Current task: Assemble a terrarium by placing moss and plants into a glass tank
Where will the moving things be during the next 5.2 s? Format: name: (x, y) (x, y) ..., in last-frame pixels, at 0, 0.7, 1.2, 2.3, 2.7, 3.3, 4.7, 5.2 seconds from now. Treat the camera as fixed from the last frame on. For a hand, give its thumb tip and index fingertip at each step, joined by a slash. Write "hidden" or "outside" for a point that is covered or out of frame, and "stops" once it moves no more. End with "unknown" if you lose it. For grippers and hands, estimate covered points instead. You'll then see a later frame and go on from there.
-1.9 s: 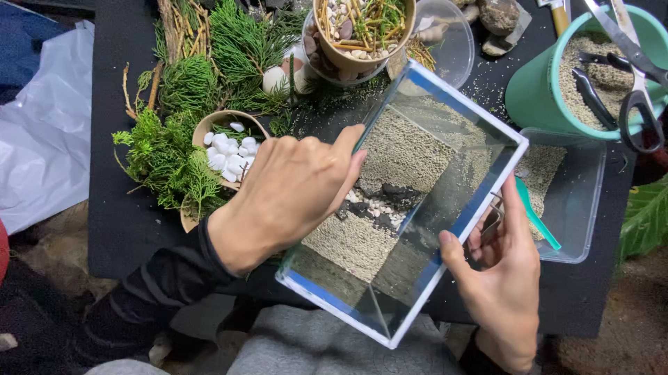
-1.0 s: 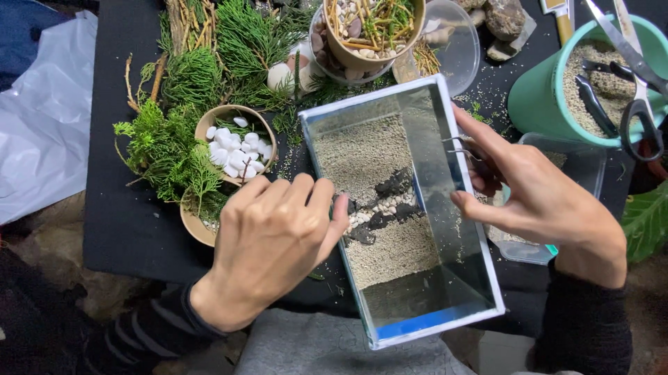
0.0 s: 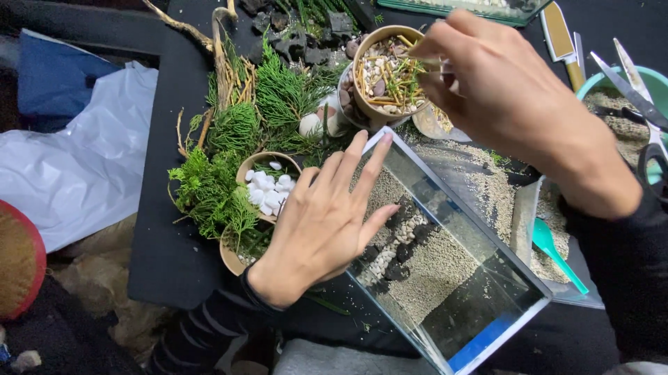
white-rimmed glass tank: (433, 255) (429, 251) (427, 252) (415, 246) stops
left hand: (399, 208)/(387, 135) (390, 204)/(385, 141) (386, 203)/(383, 144) (368, 197)/(374, 143) (368, 199)/(375, 145) (369, 199)/(377, 146) (366, 202)/(380, 151) (366, 202)/(379, 152)
right hand: (426, 81)/(420, 57) (390, 75)/(391, 56) (394, 77)/(395, 61) (459, 262)/(429, 237) (454, 259)/(419, 237) (457, 256)/(419, 230) (451, 252)/(415, 223) (447, 250)/(420, 226)

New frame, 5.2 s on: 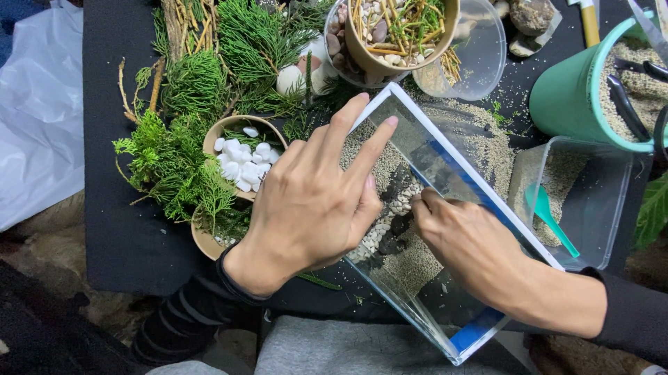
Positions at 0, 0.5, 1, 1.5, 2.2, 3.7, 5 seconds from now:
white-rimmed glass tank: (429, 224) (430, 225) (430, 225) (430, 224) (437, 229) (443, 222) (435, 223)
right hand: (450, 222)/(421, 196) (458, 225)/(422, 194) (461, 231)/(423, 201) (456, 235)/(430, 207) (508, 119)/(504, 82) (429, 6)/outside (509, 180)/(490, 139)

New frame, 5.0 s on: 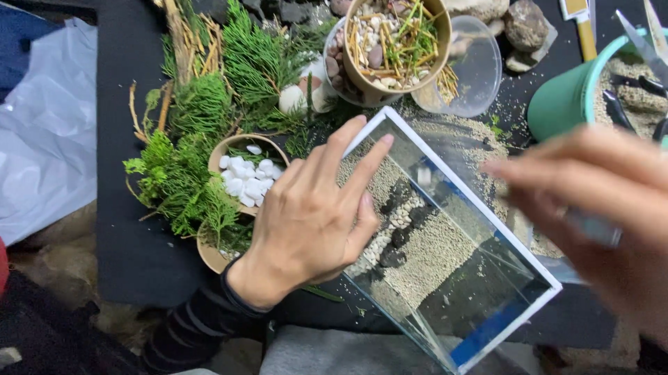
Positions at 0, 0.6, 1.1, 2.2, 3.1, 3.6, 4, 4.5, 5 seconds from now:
left hand: (372, 191)/(385, 136) (369, 192)/(384, 134) (367, 194)/(384, 135) (367, 193)/(383, 136) (368, 194)/(384, 136) (368, 195)/(384, 135) (368, 194)/(384, 134) (367, 193)/(384, 134) (383, 194)/(399, 119)
right hand: (501, 202)/(480, 163) (456, 250)/(426, 227) (447, 244)/(420, 217) (450, 242)/(424, 219) (444, 239)/(417, 216) (448, 244)/(424, 222) (458, 245)/(426, 213) (462, 250)/(426, 217) (627, 268)/(647, 248)

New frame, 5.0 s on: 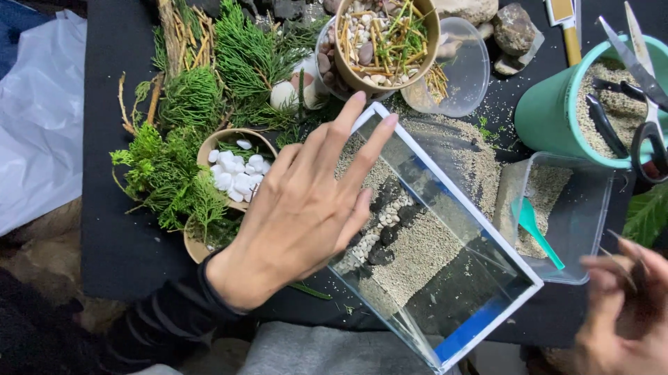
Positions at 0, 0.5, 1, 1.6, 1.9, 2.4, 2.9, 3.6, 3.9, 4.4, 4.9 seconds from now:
white-rimmed glass tank: (420, 237) (422, 245) (417, 244) (397, 237) (410, 231) (415, 234) (411, 234) (410, 234) stops
metal tweezers: (623, 267) (515, 343) (507, 342) (535, 249) (552, 193) (524, 71) (423, 28) (430, 35) (433, 38) (438, 44) hidden
left hand: (371, 191)/(386, 115) (379, 158)/(406, 121) (372, 152)/(397, 124) (342, 170)/(305, 168) (357, 184)/(305, 184) (372, 188)/(350, 180) (358, 183)/(349, 172) (360, 185)/(347, 175) (359, 186)/(346, 176) (354, 185)/(347, 167) (354, 184)/(348, 170)
right hand: (605, 266)/(624, 246) (476, 326)/(526, 281) (466, 321)/(483, 280) (506, 242)/(502, 186) (507, 203)/(489, 155) (515, 86)/(523, 48) (404, 39)/(415, 11) (389, 48)/(396, 23) (393, 39)/(390, 16) (410, 53)/(412, 28) (433, 207)/(427, 189)

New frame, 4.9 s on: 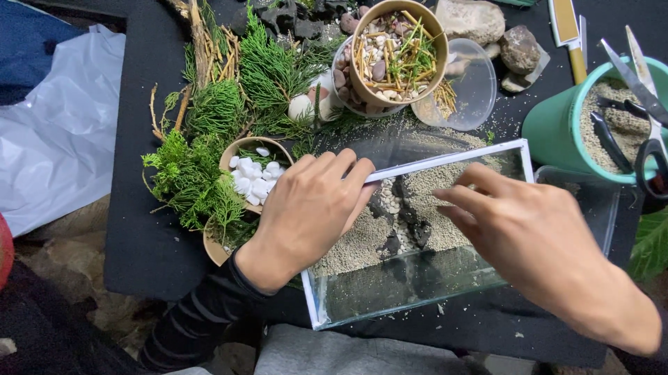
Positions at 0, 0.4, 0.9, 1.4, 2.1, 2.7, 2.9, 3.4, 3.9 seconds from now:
right hand: (445, 211)/(439, 195) (433, 196)/(440, 202) (437, 197)/(439, 205) (440, 197)/(432, 206) (434, 204)/(426, 212) (441, 199)/(427, 200) (443, 193)/(421, 187) (441, 197)/(424, 195) (432, 198)/(426, 205)

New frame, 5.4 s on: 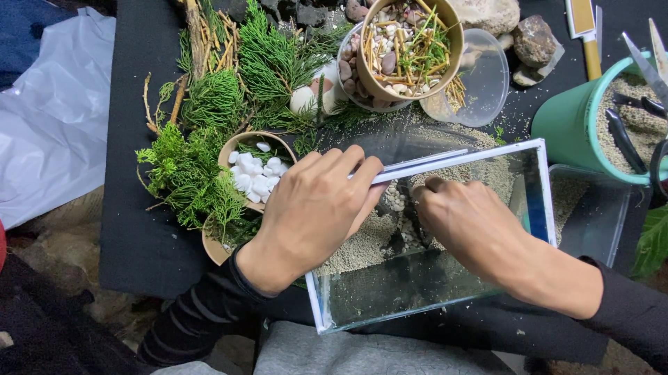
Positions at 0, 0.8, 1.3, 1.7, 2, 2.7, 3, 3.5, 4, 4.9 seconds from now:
metal tweezers: hidden hidden hidden (492, 83) (456, 35) (431, 35) (441, 34) hidden hidden hidden
right hand: (445, 203)/(433, 201) (442, 202)/(432, 202) (437, 209)/(446, 215) (473, 87)/(466, 69) (443, 41)/(438, 17) (427, 38)/(419, 24) (439, 36)/(422, 23) (497, 223)/(469, 192) (465, 203)/(444, 205) (459, 196)/(443, 199)

